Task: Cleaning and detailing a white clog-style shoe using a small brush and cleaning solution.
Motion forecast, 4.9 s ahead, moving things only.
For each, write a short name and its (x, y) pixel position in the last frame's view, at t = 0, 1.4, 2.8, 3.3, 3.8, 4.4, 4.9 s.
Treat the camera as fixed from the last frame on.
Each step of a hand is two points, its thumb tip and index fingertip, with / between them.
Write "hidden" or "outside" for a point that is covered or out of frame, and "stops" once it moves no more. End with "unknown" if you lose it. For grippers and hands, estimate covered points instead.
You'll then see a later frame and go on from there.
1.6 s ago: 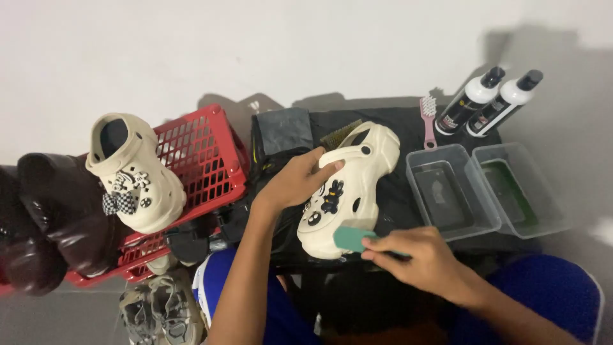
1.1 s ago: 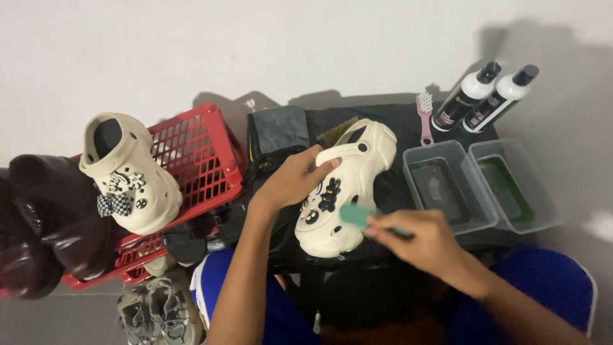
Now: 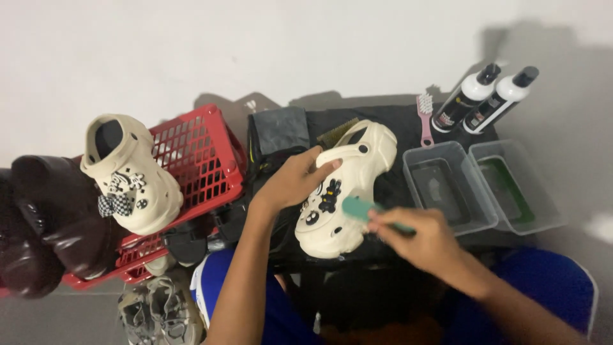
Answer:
green scrub brush: (374, 215) (393, 179) (390, 177) (383, 197) (383, 196) (367, 234) (385, 209)
left hand: (336, 162)/(323, 175) (337, 161)/(322, 176) (322, 160)/(323, 161) (325, 159)/(319, 163) (323, 159)/(318, 167) stops
right hand: (375, 230)/(375, 219) (389, 190)/(387, 183) (390, 191)/(386, 188) (384, 211)/(382, 204) (382, 211)/(381, 204) (370, 251)/(372, 240) (384, 224)/(383, 212)

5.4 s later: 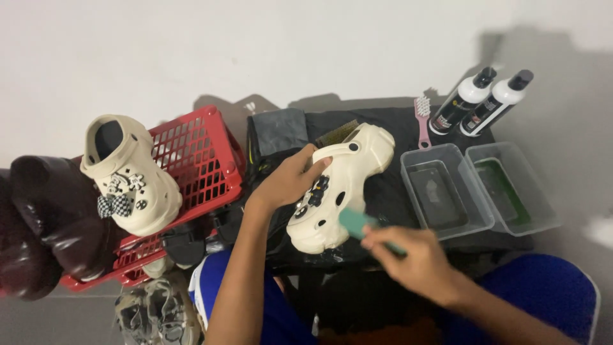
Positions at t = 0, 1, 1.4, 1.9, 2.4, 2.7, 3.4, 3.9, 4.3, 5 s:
green scrub brush: (369, 231) (362, 231) (360, 234) (339, 264) (352, 248) (360, 239) (362, 239) (379, 207) (381, 203) (377, 199)
right hand: (371, 248)/(371, 239) (363, 245)/(365, 234) (360, 248)/(366, 240) (343, 279)/(339, 267) (353, 261)/(354, 250) (363, 255)/(360, 251) (364, 253)/(363, 249) (380, 222)/(378, 214) (383, 218)/(380, 208) (384, 214)/(379, 206)

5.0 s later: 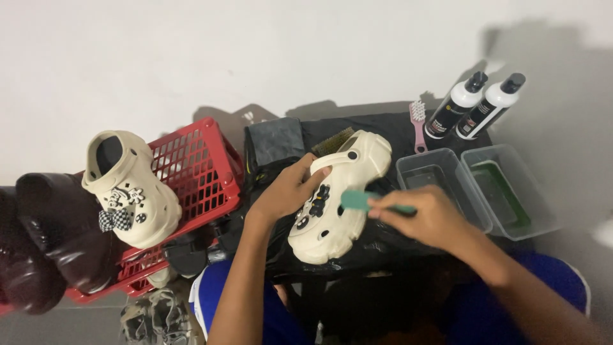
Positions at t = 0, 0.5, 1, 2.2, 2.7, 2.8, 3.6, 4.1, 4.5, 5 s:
green scrub brush: (374, 202) (378, 188) (358, 223) (372, 199) (379, 193) (366, 213) (363, 212) (384, 180) (382, 182) (362, 217)
right hand: (380, 217)/(376, 209) (378, 202)/(374, 193) (363, 236)/(357, 229) (374, 214)/(369, 206) (381, 206)/(377, 195) (371, 226)/(365, 214) (365, 222)/(364, 209) (381, 186)/(383, 175) (378, 192)/(380, 176) (364, 228)/(359, 213)

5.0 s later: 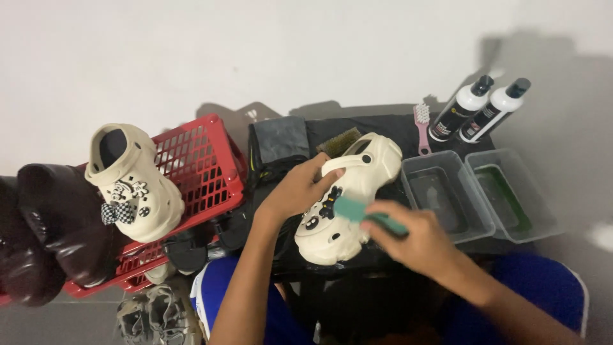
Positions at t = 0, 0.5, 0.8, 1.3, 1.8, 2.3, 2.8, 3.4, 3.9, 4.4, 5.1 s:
green scrub brush: (368, 216) (372, 200) (366, 213) (376, 200) (392, 180) (393, 178) (384, 191) (410, 166) (391, 183) (398, 166) (402, 159)
left hand: (339, 172)/(331, 179) (340, 172)/(332, 176) (339, 171)/(331, 179) (338, 170)/(330, 177) (340, 170)/(330, 178) (333, 168)/(324, 177) (331, 169)/(324, 177) (331, 167)/(324, 174) (327, 167)/(324, 174) (332, 168)/(326, 175) (339, 172)/(330, 176)
right hand: (369, 227)/(365, 212) (374, 210)/(371, 197) (366, 223)/(366, 210) (372, 211)/(374, 198) (387, 189)/(389, 177) (388, 188)/(392, 174) (381, 202)/(381, 192) (408, 175)/(409, 168) (387, 196)/(389, 183) (397, 174)/(395, 165) (399, 168)/(400, 158)

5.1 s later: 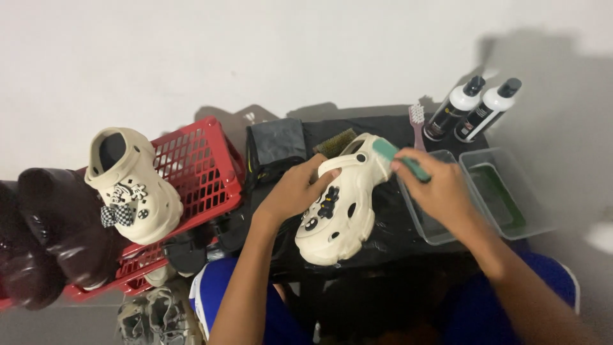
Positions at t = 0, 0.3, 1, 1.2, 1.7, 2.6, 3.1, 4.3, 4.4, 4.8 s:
cream clog with black charms: (346, 198) (345, 197) (347, 200) (347, 198) (347, 199) (341, 185) (329, 188) (334, 192) stops
green scrub brush: (399, 158) (374, 201) (352, 248) (376, 208) (388, 211) (433, 207) (441, 194) (424, 185) (423, 185) (416, 185)
left hand: (337, 171)/(328, 176) (335, 170)/(328, 178) (334, 175)/(327, 178) (335, 173)/(327, 178) (337, 171)/(322, 183) (330, 159)/(317, 166) (309, 157)/(295, 171) (349, 185)/(311, 180) (351, 189)/(318, 184) (339, 188)/(305, 186)
right hand: (396, 167)/(397, 157) (372, 211)/(369, 200) (353, 264)/(350, 248) (375, 223)/(372, 207) (387, 225)/(383, 210) (432, 214)/(432, 204) (443, 200)/(441, 192) (421, 194)/(420, 182) (419, 192)/(416, 181) (418, 192)/(413, 185)

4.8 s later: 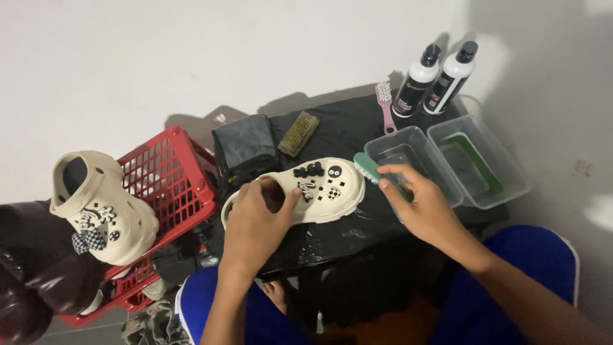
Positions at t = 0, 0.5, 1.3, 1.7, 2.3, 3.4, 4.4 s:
green scrub brush: (381, 175) (363, 174) (377, 172) (374, 173) (351, 163) (347, 160) (360, 171)
left hand: (300, 190)/(270, 191) (336, 203)/(319, 182) (341, 208)/(326, 188) (340, 208)/(324, 187) stops
right hand: (383, 183)/(379, 175) (365, 181)/(363, 178) (384, 177)/(376, 179) (381, 179)/(373, 183) (353, 169)/(350, 171) (348, 162)/(350, 164) (370, 178)/(367, 179)

